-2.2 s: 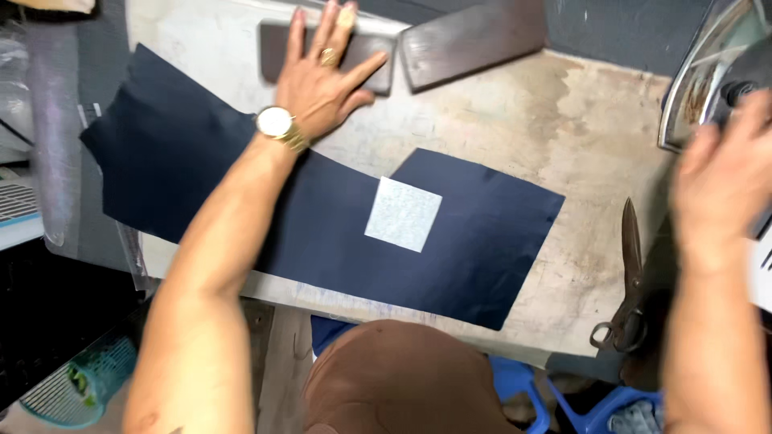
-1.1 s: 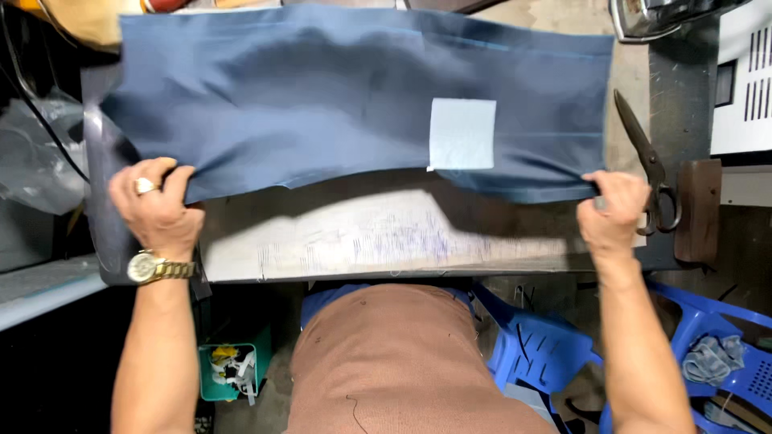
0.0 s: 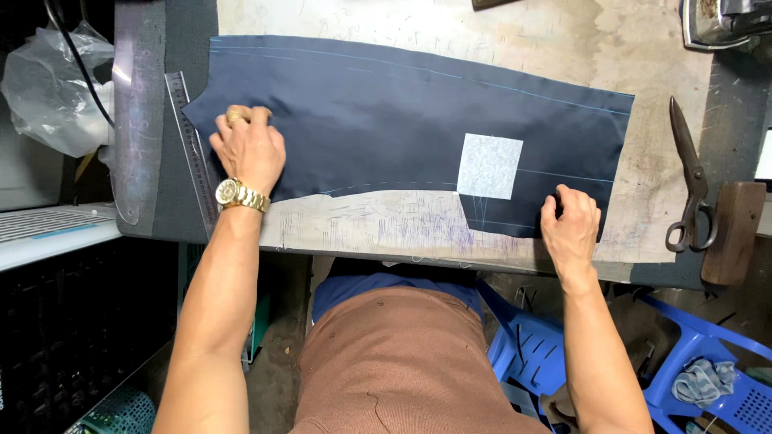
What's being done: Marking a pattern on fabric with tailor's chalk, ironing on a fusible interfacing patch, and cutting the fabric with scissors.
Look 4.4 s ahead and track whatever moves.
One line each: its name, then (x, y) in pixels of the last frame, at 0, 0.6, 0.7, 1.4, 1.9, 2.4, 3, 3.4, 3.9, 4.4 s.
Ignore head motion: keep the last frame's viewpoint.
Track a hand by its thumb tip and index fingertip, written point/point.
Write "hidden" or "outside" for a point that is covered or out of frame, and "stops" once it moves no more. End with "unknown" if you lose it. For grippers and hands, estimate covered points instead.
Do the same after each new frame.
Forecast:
navy fabric panel with white interfacing patch: (404, 127) (411, 128) (408, 132) (420, 141) (420, 141) (415, 133) (412, 132) (416, 129) (409, 129) (402, 136)
left hand: (268, 128)/(266, 120) (284, 126)/(289, 106) (301, 123)/(308, 105) (526, 185)/(543, 172) (535, 182)/(550, 170) (463, 173)/(478, 163) (407, 152)/(422, 142) (421, 152)/(430, 138) (430, 164)/(437, 153) (425, 173)/(434, 172)
right hand: (550, 199)/(557, 188) (563, 194)/(566, 181) (567, 192)/(569, 180) (613, 201)/(628, 196) (572, 232)/(581, 225) (573, 231)/(585, 227) (585, 226)/(595, 221) (587, 225)/(598, 224) (611, 218)/(618, 221) (522, 206)/(517, 200)

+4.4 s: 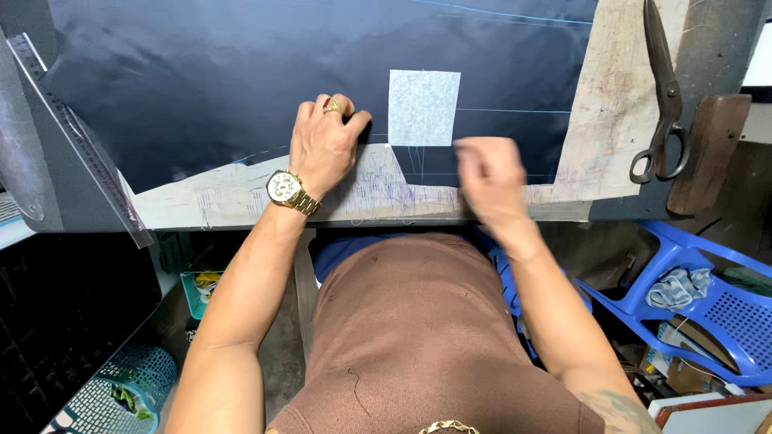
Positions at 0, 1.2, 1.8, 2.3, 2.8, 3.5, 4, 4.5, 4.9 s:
large tailor's scissors: (667, 99) (667, 99) (667, 99) (672, 110) (661, 101) (678, 116) (641, 111) stops
rounded wooden weight block: hidden hidden hidden outside (231, 68) hidden hidden hidden hidden
left hand: (354, 123)/(364, 120) (303, 141)/(311, 136) unknown
right hand: (468, 150)/(461, 144) (450, 162)/(449, 157) (553, 180)/(552, 171) (661, 173)/(662, 155) (650, 165)/(656, 153) (749, 146)/(717, 143) (709, 139)/(667, 132) (704, 143)/(676, 137) (701, 148)/(682, 136)

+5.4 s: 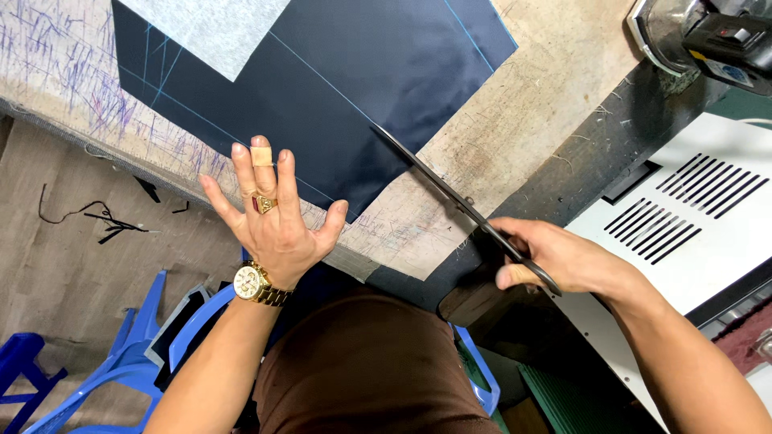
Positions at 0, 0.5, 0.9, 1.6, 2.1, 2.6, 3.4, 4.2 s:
large tailor's scissors: (466, 207) (440, 186) (439, 188) (409, 161) (386, 137) (383, 134) (368, 123) (285, 273)
left hand: (344, 198)/(285, 153) (342, 196)/(285, 155) (340, 197)/(285, 155) (340, 196)/(287, 156) (339, 198)/(289, 158) (338, 198)/(292, 159) (338, 200)/(294, 161) (117, 69)/(143, 57)
right hand: (491, 279)/(481, 249) (460, 261)/(454, 224) (463, 267)/(458, 233) (432, 239)/(437, 215) (413, 222)/(414, 192) (408, 218)/(415, 196) (396, 209)/(406, 189) (305, 338)/(309, 322)

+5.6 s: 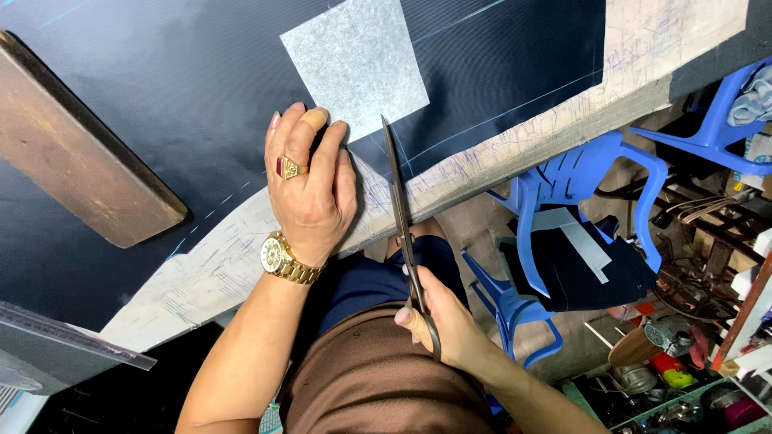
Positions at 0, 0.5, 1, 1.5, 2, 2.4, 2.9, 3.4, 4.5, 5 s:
large tailor's scissors: (405, 239) (403, 224) (402, 228) (398, 211) (395, 211) (400, 217) (397, 211) (432, 235) (549, 55) (575, 30)
left hand: (333, 147)/(342, 127) (334, 145)/(343, 124) (335, 144)/(342, 122) (342, 146)/(343, 121) (333, 145)/(340, 123) (329, 143)/(336, 121) (331, 141)/(337, 118) (330, 143)/(340, 122) (360, 162)/(359, 155) (360, 108)/(358, 97)
right hand: (395, 312)/(394, 277) (388, 299)/(392, 269) (388, 295)/(388, 269) (381, 286)/(390, 245) (377, 284)/(380, 258) (403, 288)/(393, 271) (390, 281)/(387, 261) (466, 307)/(436, 284) (660, 84)/(621, 72) (706, 48)/(645, 41)

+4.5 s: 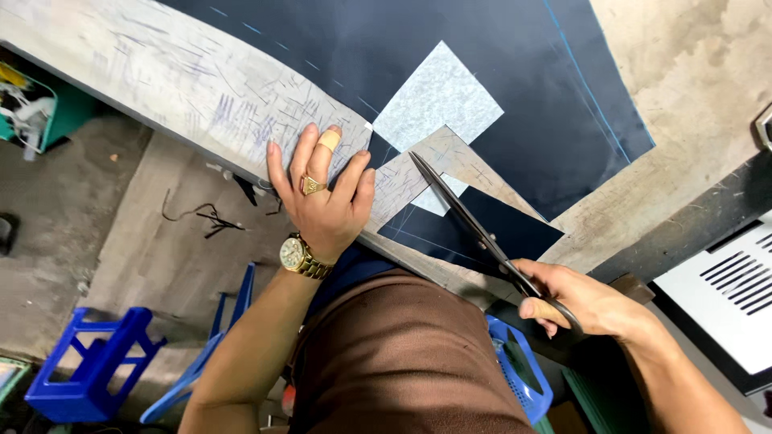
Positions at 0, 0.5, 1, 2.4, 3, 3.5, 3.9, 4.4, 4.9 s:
large tailor's scissors: (487, 241) (505, 245) (511, 247) (477, 215) (479, 214) (470, 204) (472, 197) (462, 194) (462, 186)
left hand: (366, 163)/(367, 156) (421, 147)/(426, 141) (391, 170)/(394, 163) (367, 172)/(375, 159) stops
right hand: (513, 311)/(495, 284) (536, 315)/(514, 283) (542, 317)/(514, 277) (495, 288)/(494, 243) (501, 290)/(497, 248) (499, 279)/(492, 241) (501, 275)/(500, 238) (498, 267)/(493, 249) (492, 260)/(495, 239)

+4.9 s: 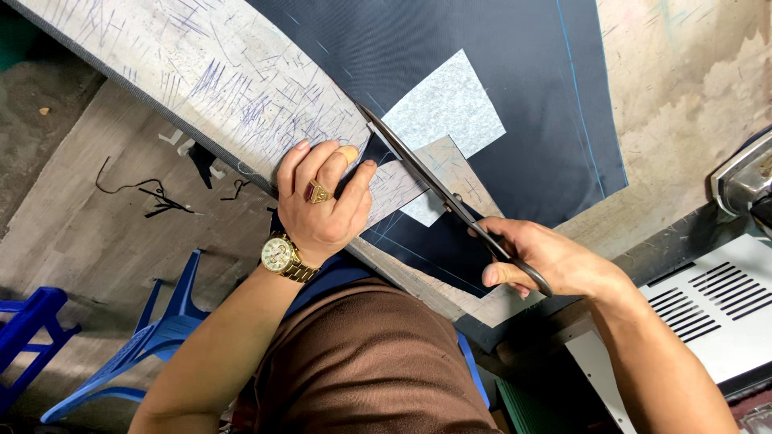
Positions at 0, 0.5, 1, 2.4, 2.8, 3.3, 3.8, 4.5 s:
large tailor's scissors: (452, 203) (452, 205) (458, 206) (460, 280) (457, 251) (458, 246) (460, 236) (459, 232)
small triangular navy fabric scrap: (376, 151) (377, 151) (377, 152) (316, 154) hidden hidden hidden hidden
left hand: (361, 175)/(372, 162) (362, 174)/(373, 162) (362, 175)/(373, 165) (318, 158)/(338, 158) (368, 120)/(392, 110) stops
right hand: (476, 281)/(477, 259) (480, 284)/(477, 266) (489, 283)/(490, 271) (462, 341)/(452, 330) (469, 320)/(466, 314) (476, 316)/(471, 306) (477, 308)/(467, 278) (478, 304)/(464, 273)

